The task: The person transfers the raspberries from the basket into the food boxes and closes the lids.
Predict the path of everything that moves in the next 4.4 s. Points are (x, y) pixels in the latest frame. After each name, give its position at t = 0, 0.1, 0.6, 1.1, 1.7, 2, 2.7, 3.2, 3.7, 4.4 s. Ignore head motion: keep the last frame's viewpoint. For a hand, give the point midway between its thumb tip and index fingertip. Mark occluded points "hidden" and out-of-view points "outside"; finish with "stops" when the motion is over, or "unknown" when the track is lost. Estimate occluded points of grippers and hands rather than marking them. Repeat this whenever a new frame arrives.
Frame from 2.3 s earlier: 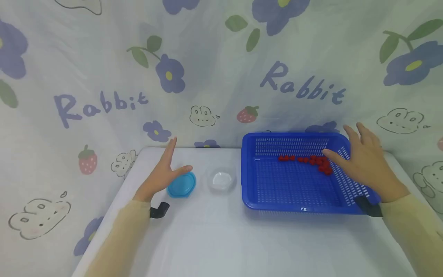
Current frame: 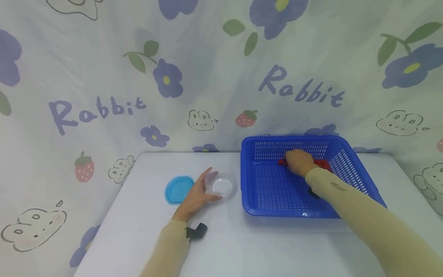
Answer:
red raspberry: hidden hidden hidden (282, 154) (273, 152) (263, 157) (230, 169) (220, 172) (212, 178) (214, 181)
right hand: (283, 165) (283, 165) (280, 164) (276, 157) (265, 155) (254, 161) (221, 172) (212, 175) (204, 180) (205, 179)

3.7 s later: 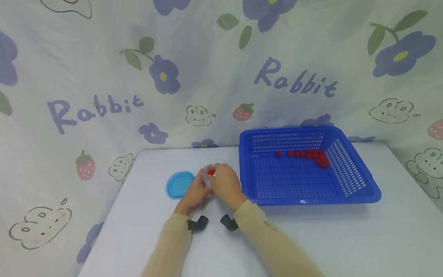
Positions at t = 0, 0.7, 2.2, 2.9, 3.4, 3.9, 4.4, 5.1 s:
red raspberry: (278, 154) (278, 154) (278, 154) (278, 154) (278, 154) hidden hidden (277, 145)
right hand: (203, 174) (204, 173) (245, 140) (261, 142) (271, 153) unknown

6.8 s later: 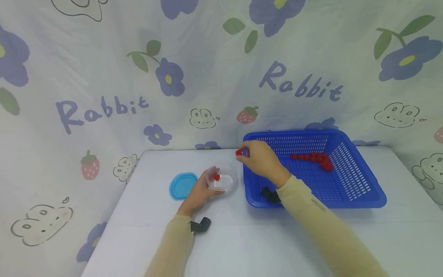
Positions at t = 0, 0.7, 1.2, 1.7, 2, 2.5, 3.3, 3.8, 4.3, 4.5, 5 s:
red raspberry: (239, 153) (227, 159) (228, 163) (228, 175) stops
right hand: (230, 156) (219, 163) (220, 166) (221, 164) (225, 161) (239, 153) (266, 147) (282, 151) (287, 156) (288, 158) (292, 159)

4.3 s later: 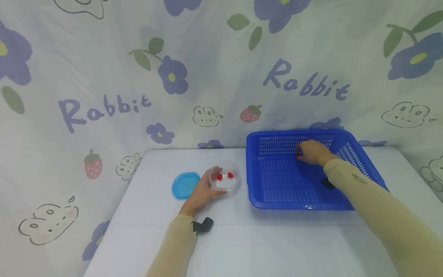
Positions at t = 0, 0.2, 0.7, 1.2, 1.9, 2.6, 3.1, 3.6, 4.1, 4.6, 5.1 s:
red raspberry: (299, 157) (299, 157) (298, 158) (296, 154) (292, 147) (291, 147) (279, 156) (260, 166) (237, 174) (225, 172) (224, 171)
right hand: (291, 156) (292, 158) (296, 159) (296, 158) (287, 149) (285, 151) (273, 161) (254, 170) (230, 177) (218, 175) (216, 173)

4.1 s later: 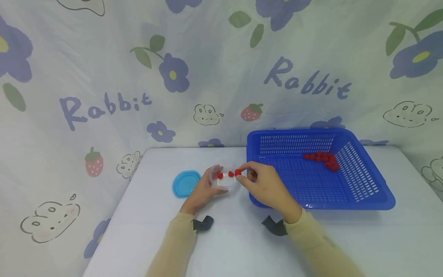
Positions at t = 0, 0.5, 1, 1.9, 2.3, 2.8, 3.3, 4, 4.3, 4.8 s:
red raspberry: (237, 172) (226, 170) (224, 170) hidden hidden (225, 176) stops
right hand: (231, 176) (219, 174) (217, 172) (217, 172) (217, 171) (223, 169) (235, 158) (262, 142) (273, 141) (290, 141)

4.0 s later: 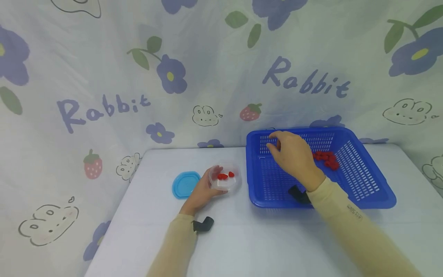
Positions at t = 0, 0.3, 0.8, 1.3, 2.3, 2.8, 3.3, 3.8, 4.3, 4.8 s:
red raspberry: hidden hidden hidden hidden (306, 156) (306, 156) (305, 151) (301, 147) (292, 147) (280, 153)
right hand: (261, 142) (272, 141) (289, 141) (296, 146) (302, 157) (302, 158) (299, 153) (295, 149) (285, 152) (272, 158)

